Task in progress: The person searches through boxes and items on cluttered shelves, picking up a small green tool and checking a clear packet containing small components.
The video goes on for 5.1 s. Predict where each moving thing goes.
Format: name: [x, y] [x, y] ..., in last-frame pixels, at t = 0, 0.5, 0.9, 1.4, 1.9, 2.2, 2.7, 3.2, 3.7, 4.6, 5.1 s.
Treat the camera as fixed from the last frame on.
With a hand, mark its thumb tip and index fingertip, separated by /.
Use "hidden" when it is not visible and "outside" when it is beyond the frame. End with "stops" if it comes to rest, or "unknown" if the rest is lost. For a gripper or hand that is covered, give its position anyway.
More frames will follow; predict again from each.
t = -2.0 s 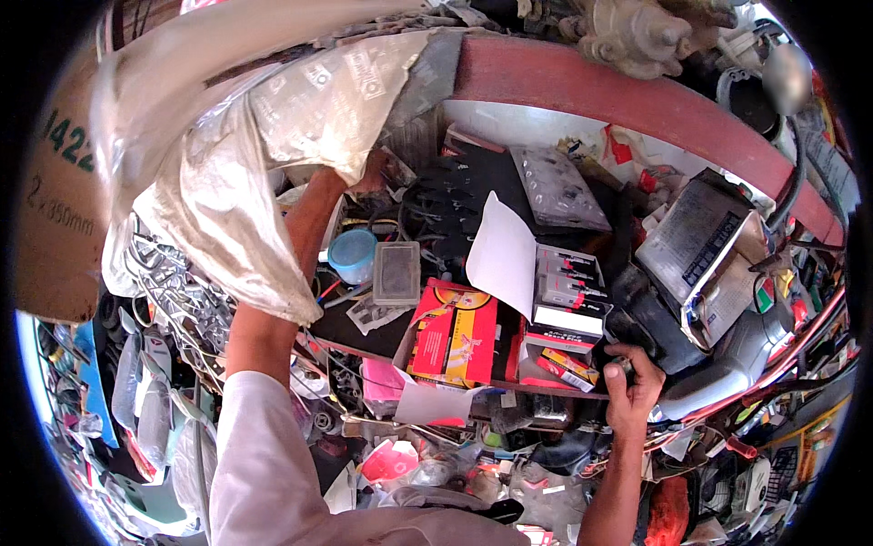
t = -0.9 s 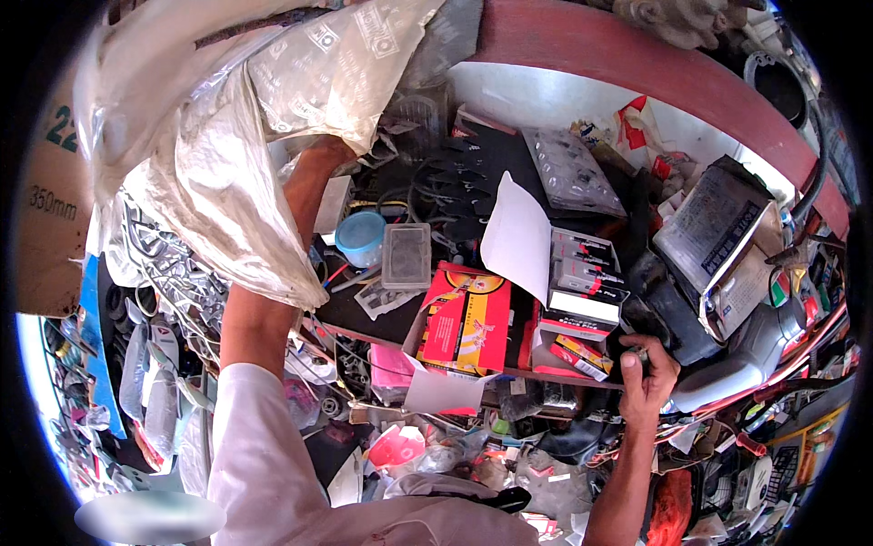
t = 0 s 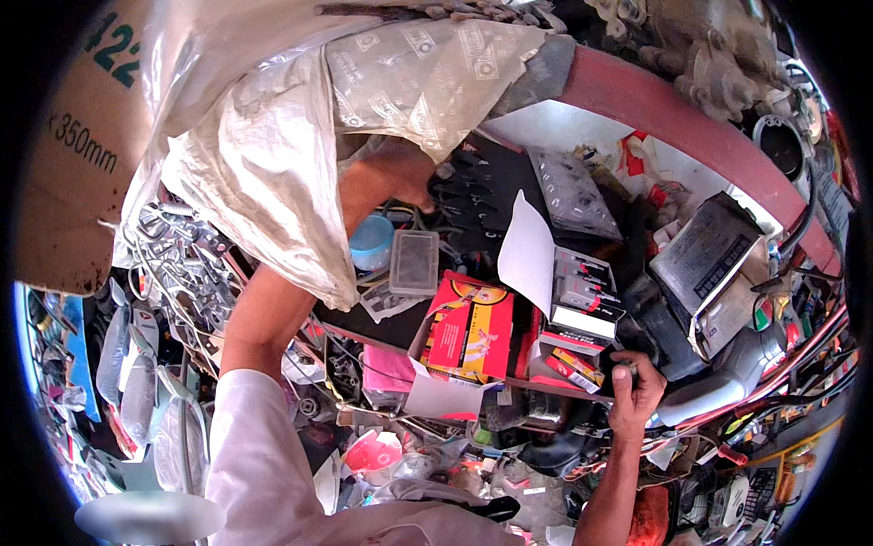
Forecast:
small green tool: [629, 369] [629, 365] [632, 362] [628, 360] [625, 362] [623, 361] [621, 354] [619, 352] [616, 353] [609, 351] [623, 355]
clear packet of small components: [386, 302] [386, 302] [386, 302] [386, 302] [386, 302] [386, 302] [386, 302] [386, 302] [390, 301] [390, 279] [423, 330]
red and yellow carton: [467, 328] [467, 328] [467, 328] [467, 328] [467, 328] [467, 328] [467, 328] [474, 339] [469, 377] stops
small clear plastic case: [413, 262] [413, 262] [413, 262] [413, 262] [413, 262] [418, 254] [413, 228] [414, 219] stops
black bag with printed lettering: [480, 191] [505, 172] [501, 158] [497, 184] [490, 180] stops
left hand: [425, 202]/[436, 165] [455, 163]/[458, 142] [456, 133]/[454, 115] [448, 201]/[451, 170] [442, 251]/[454, 196] [410, 278]/[440, 218] [409, 243]/[431, 180] [460, 373]/[489, 323] [389, 307]/[409, 279] [350, 304]/[358, 284] [385, 357]/[384, 340]
right hand: [617, 367]/[618, 361] [619, 361]/[619, 358] [621, 358]/[620, 359] [616, 355]/[617, 357] [601, 359]/[612, 352] [604, 356]/[615, 352] [600, 351]/[610, 349] [596, 347]/[607, 346] [594, 350]/[605, 348] [588, 351]/[600, 346] [608, 356]/[612, 348]

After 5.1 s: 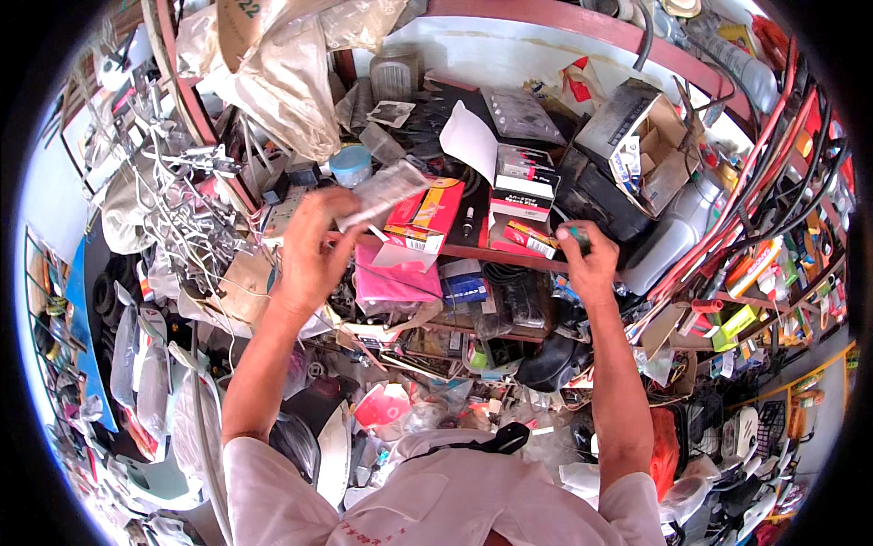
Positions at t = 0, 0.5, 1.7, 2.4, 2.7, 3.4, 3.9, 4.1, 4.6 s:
small green tool: [576, 233] [564, 359] hidden hidden hidden [613, 363] [601, 311] [595, 287] [585, 275]
clear packet of small components: [383, 194] [518, 335] [564, 467] [568, 466] [570, 465] [588, 327] [572, 256] [566, 237] [564, 227]
black spark plug box with white flap: [524, 180] [524, 180] [518, 181] [487, 171] [494, 173] stops
open red box of spark plugs: [524, 236] [524, 236] [523, 235] [504, 205] [499, 222] [482, 231] stops
grey plastic blister tray: [521, 116] [521, 116] [521, 116] [521, 116] [521, 116] [526, 119] [524, 115] [532, 98] hidden
left hand: [360, 235]/[356, 213] [491, 342]/[487, 294] [549, 242]/[512, 168] [501, 218]/[471, 158] [501, 231]/[467, 168] [512, 132]/[510, 108] [520, 156]/[533, 120] [519, 128]/[534, 108] [520, 107]/[548, 90]
right hand: [560, 233]/[565, 229] [537, 348]/[544, 332] [562, 478]/[561, 486] [555, 490]/[555, 494] [570, 477]/[568, 482] [586, 351]/[598, 341] [577, 290]/[591, 274] [572, 267]/[584, 251] [567, 254]/[580, 247]

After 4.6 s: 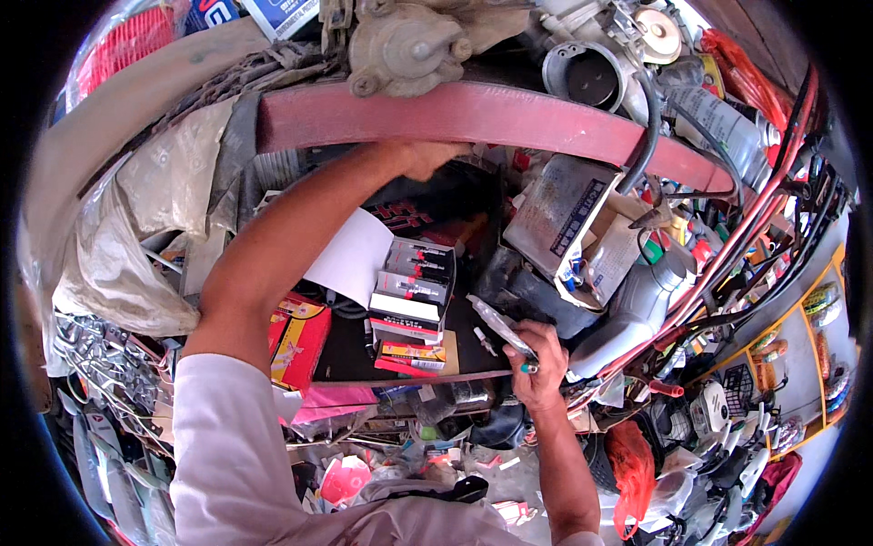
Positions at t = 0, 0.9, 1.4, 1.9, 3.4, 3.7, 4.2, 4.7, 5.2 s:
small green tool: [529, 366] [525, 376] [522, 375] [523, 378] [523, 382] [522, 383] [527, 376] stops
clear packet of small components: [499, 325] [498, 339] stops
grey plastic blister tray: hidden hidden hidden hidden [423, 173] [423, 173] [423, 173] [447, 185] hidden
black bag with printed lettering: [416, 207] [416, 207] [431, 205] [417, 197] [360, 185] [360, 185] [360, 185] [347, 175] [342, 159]
white, blue and red carded package: hidden hidden hidden hidden hidden hidden hidden [474, 142] [457, 180]
left hand: [429, 170]/[460, 143] [411, 171]/[434, 118] [423, 201]/[462, 164] [435, 192]/[455, 141] [451, 217]/[451, 207] [444, 235]/[446, 225] [458, 227]/[473, 201] [444, 176]/[448, 167] [447, 148]/[444, 129]
right hand: [505, 346]/[519, 337] [502, 353]/[515, 344] [500, 354]/[514, 342] [500, 354]/[515, 343] [499, 364]/[511, 345] [498, 364]/[512, 345] [503, 354]/[519, 344] stops

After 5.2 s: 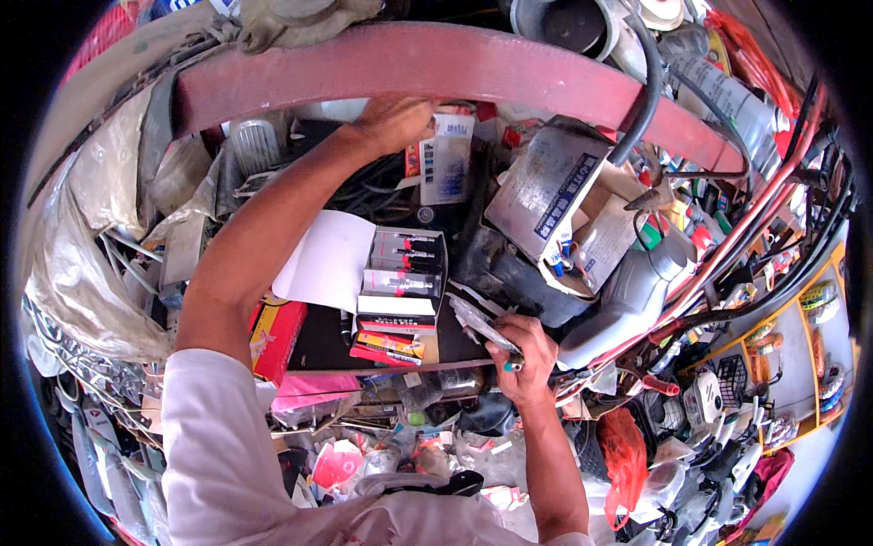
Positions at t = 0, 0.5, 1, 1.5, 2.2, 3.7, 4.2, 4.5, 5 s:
small green tool: [513, 366] [513, 371] [515, 369] [513, 372] [512, 379] [549, 398] [572, 403] [584, 388] [554, 380]
clear packet of small components: [482, 324] [483, 330] [482, 328] [481, 330] [479, 338] [519, 358] [552, 363] [562, 344] [538, 342]
black spark plug box with white flap: [402, 276] [402, 276] [402, 276] [402, 276] [402, 276] [386, 293] [383, 286] stops
black bag with printed lettering: [321, 136] [364, 187] [315, 165] [335, 179] stops
white, blue and red carded package: [443, 157] [421, 145] [445, 193] [447, 182] hidden [444, 197] stops
left hand: [434, 123]/[431, 104] [385, 87]/[382, 77] [446, 155]/[461, 130] [419, 203]/[454, 165] [395, 144]/[419, 116] [359, 318]/[408, 241] [431, 307]/[445, 279] [471, 288]/[468, 270] [506, 286]/[561, 260]
right hand: [487, 344]/[502, 332] [486, 346]/[502, 334] [489, 344]/[504, 336] [488, 347]/[503, 336] [488, 352]/[500, 342] [526, 385]/[528, 371] [557, 395]/[555, 370] [569, 380]/[565, 355] [540, 374]/[548, 358]

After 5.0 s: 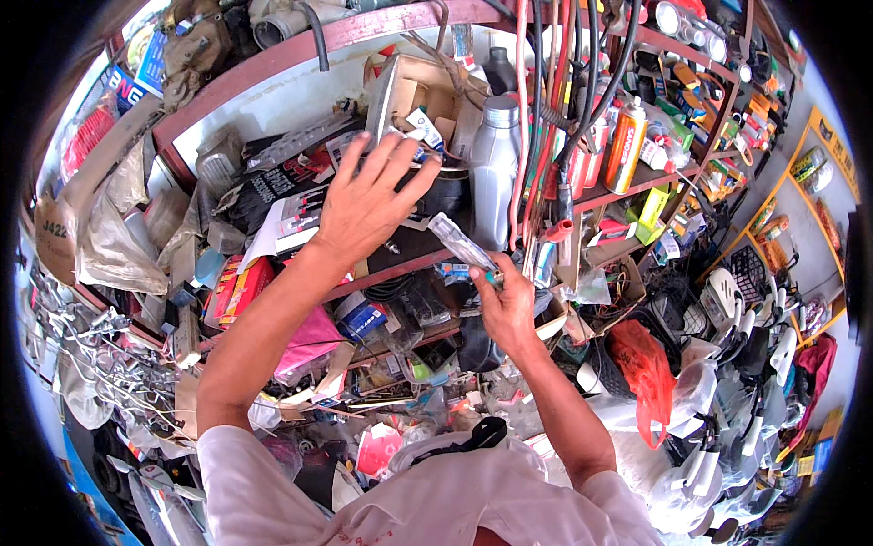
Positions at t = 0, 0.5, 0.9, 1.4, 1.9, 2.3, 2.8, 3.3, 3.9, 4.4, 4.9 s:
small green tool: [491, 277] [488, 289] [472, 300] [432, 257] [399, 223] [417, 244] [446, 295] [522, 362] [562, 389] [555, 373] [470, 382]
clear packet of small components: [461, 244] [462, 255] [447, 265] [414, 207] [400, 195] [414, 211] [433, 244] [494, 307] [541, 336] [522, 328] [418, 346]
clear packet with blue-striped card: [416, 221] [416, 221] [416, 221] [416, 221] [416, 221] [393, 211] [400, 241] [514, 328] [553, 354] [537, 310] [433, 369]
open grey cardboard box: [423, 106] [423, 109] [403, 63] hidden hidden hidden hidden hidden [442, 108] stops
black plastic container: [442, 188] [431, 183] [404, 128] [390, 137] [386, 149] [389, 142] [380, 157] [411, 143] [449, 195] [417, 194] [417, 194]
left hand: [408, 202]/[428, 159] [398, 183]/[413, 148] [377, 126]/[389, 82] [378, 120]/[391, 70] [361, 122]/[375, 68] [368, 123]/[380, 71] [372, 125]/[382, 83] [391, 136]/[409, 84] [415, 192]/[436, 151] [461, 338]/[442, 263] [411, 362]/[399, 335]
right hand: [472, 273]/[479, 258] [477, 282]/[487, 265] [470, 293]/[469, 272] [435, 233]/[433, 216] [419, 222]/[421, 212] [431, 240]/[437, 237] [442, 285]/[450, 262] [506, 349]/[519, 328] [548, 372]/[553, 364] [531, 359]/[525, 353] [446, 380]/[441, 378]

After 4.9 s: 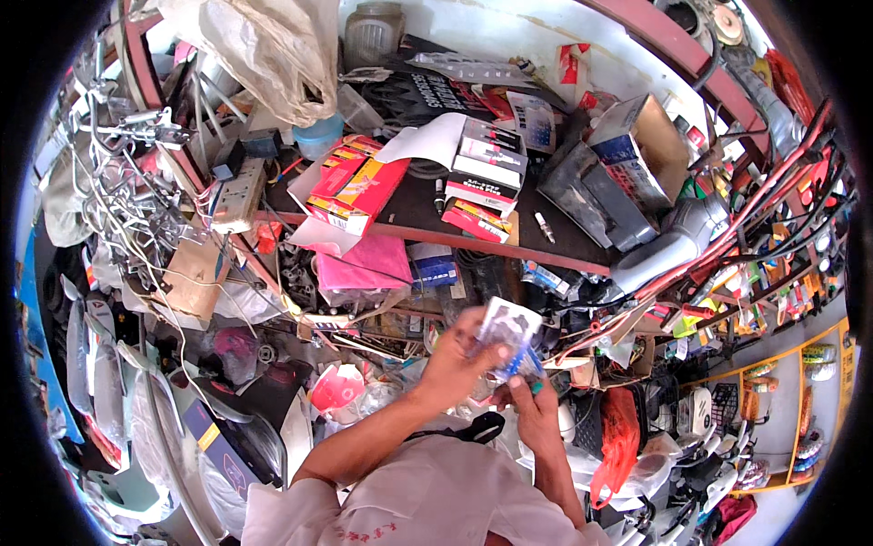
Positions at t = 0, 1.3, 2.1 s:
small green tool: [536, 386] [563, 384] [574, 540]
clear packet of small components: [509, 332] [461, 348] [575, 495]
clear packet with blue-striped card: [522, 363] [500, 375] [598, 538]
left hand: [503, 346]/[499, 314] [453, 367]/[459, 342] [565, 511]/[580, 491]
right hand: [517, 375]/[506, 370] [601, 388]/[569, 359] [578, 542]/[582, 529]

